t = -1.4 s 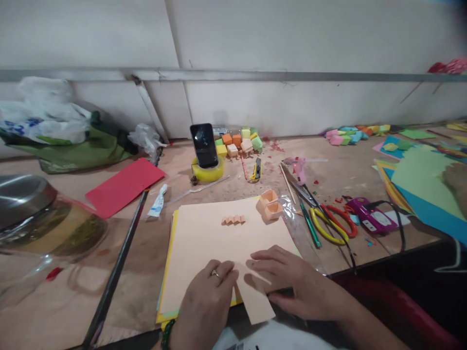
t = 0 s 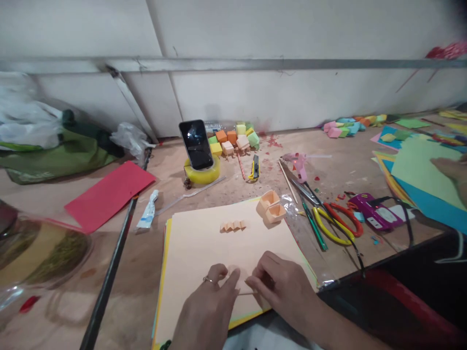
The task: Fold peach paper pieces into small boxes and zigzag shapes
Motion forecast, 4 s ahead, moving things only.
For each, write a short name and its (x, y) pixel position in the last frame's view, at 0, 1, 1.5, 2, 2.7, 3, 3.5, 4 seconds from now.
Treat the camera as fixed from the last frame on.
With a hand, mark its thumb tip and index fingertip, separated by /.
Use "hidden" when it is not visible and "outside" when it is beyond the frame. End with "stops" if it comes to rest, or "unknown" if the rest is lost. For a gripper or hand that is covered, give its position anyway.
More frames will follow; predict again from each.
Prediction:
peach paper strip: (244, 280) (242, 282) (240, 283) (238, 284) (239, 285) (240, 291) (229, 290) (239, 274)
green craft knife: (314, 227) (314, 227) (314, 227) (314, 227) (314, 227) (314, 227) (314, 227) (352, 232)
left hand: (227, 287)/(237, 270) (235, 294)/(236, 273) (232, 297)/(237, 279) (231, 295)/(235, 278) (231, 294)/(237, 279) (242, 333)/(243, 285) (233, 327)/(246, 286) (231, 284)/(234, 250)
right hand: (251, 276)/(260, 283) (247, 292)/(247, 284) (247, 290)/(243, 278) (249, 289)/(242, 279) (251, 291)/(238, 280) (262, 296)/(255, 295) (310, 244)/(308, 247) (383, 255)/(364, 237)

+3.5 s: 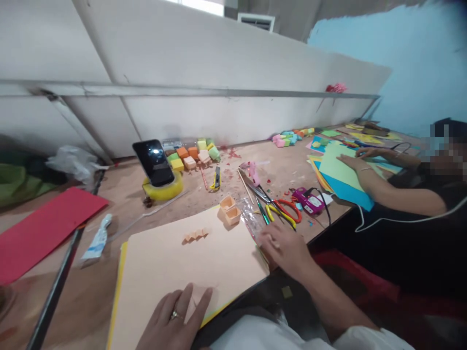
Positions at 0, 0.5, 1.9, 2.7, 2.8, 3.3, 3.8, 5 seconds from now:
peach paper strip: (196, 301) (202, 281) (192, 298) (194, 300) (195, 302) (202, 284) (203, 288) (202, 293)
green craft knife: (263, 213) (289, 220) (258, 277) (191, 331) (198, 323) (227, 245) (223, 245) (218, 250)
left hand: (201, 339)/(211, 291) (194, 293)/(197, 259) (189, 280)/(187, 295) (187, 283)/(191, 262) (190, 307)/(196, 276) (200, 295)/(188, 311) (197, 299)/(189, 308) (198, 286)/(190, 301)
right hand: (261, 237)/(261, 241) (308, 233)/(298, 223) (260, 288)/(259, 291) (219, 299)/(202, 310) (221, 294)/(204, 304) (212, 277)/(221, 257) (209, 274)/(214, 247) (213, 267)/(215, 240)

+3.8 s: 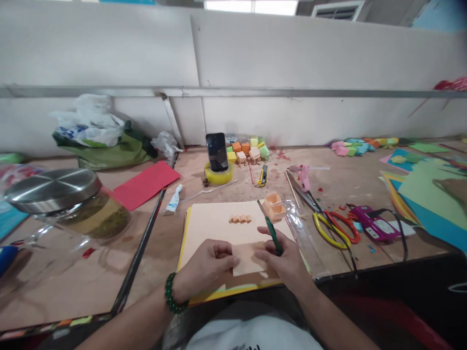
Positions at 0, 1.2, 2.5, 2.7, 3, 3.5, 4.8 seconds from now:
peach paper strip: (247, 259) (246, 262) (246, 258) (247, 260) (242, 265) (243, 269) (250, 271)
green craft knife: (271, 229) (265, 233) (267, 247) (268, 256) (300, 265) (293, 278) (298, 273)
left hand: (245, 263)/(235, 268) (245, 254)/(236, 263) (242, 253)/(232, 257) (242, 258)/(234, 260) (239, 260)/(231, 262) (237, 249)/(260, 238) (242, 256)/(268, 232)
right hand: (254, 249)/(256, 232) (257, 246)/(258, 226) (256, 258)/(258, 233) (258, 268)/(256, 241) (285, 276)/(282, 256) (304, 286)/(303, 291) (311, 280)/(309, 282)

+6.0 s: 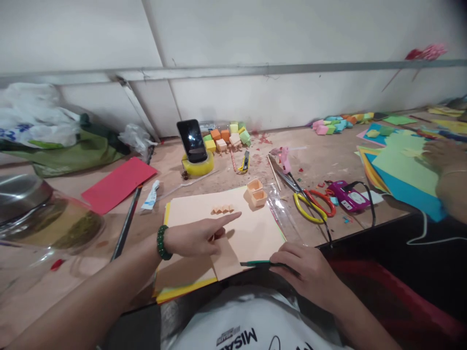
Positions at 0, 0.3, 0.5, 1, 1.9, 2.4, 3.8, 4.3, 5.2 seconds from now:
peach paper strip: (225, 260) (224, 258) (226, 261) (222, 265) (221, 265) (224, 265) (223, 258) (217, 249) (219, 245)
green craft knife: (267, 264) (265, 267) (264, 267) (256, 274) (304, 229) (296, 223) stops
left hand: (215, 248)/(241, 213) (221, 236)/(234, 213) (225, 264)/(241, 247) (225, 264)/(240, 245) (223, 279)/(230, 256) (210, 269)/(225, 271) (213, 265)/(221, 259) (205, 251)/(207, 266) (206, 246)/(206, 258)
right hand: (274, 263)/(271, 266) (274, 265)/(272, 269) (273, 266)/(270, 270) (268, 278)/(265, 281) (311, 232)/(309, 228) (226, 289)/(221, 254) (233, 258)/(230, 262) (234, 244)/(234, 253) (232, 237)/(238, 247)

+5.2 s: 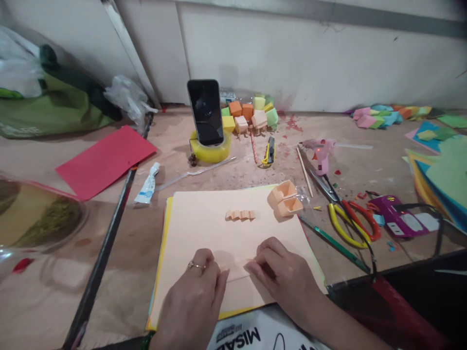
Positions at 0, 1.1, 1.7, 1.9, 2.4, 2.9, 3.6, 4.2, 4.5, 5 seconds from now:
peach paper strip: (236, 266) (243, 270) (242, 279) (241, 277) (242, 276) (245, 286) (245, 282) (248, 333) (241, 290) (242, 288)
left hand: (220, 266)/(218, 278) (220, 283)/(229, 291) (226, 298)/(231, 302) (224, 291)/(226, 301) (222, 281)/(224, 296) (222, 294)/(238, 299) (214, 308)/(230, 278) (236, 296)/(243, 246) (239, 291)/(238, 285) (237, 302)/(234, 296)
right hand: (254, 257)/(260, 269) (274, 280)/(258, 270) (265, 280)/(259, 287) (264, 274)/(263, 284) (262, 273)/(264, 284) (259, 290)/(255, 294) (258, 280)/(246, 267) (269, 315)/(252, 309) (257, 289)/(248, 284) (264, 282)/(256, 287)

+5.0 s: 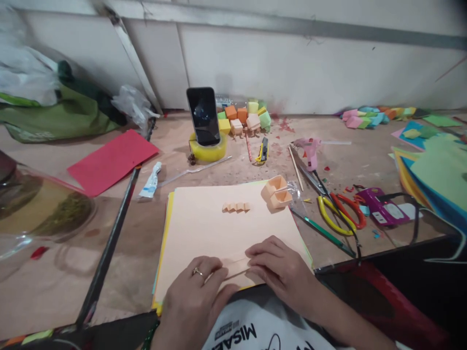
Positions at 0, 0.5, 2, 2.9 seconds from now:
left hand: (230, 277)/(229, 276) (221, 261)/(220, 276) (219, 291)/(238, 272) (224, 260)/(226, 271)
right hand: (256, 262)/(248, 267) (252, 253)/(252, 261) (264, 273)/(248, 272) (253, 254)/(251, 259)

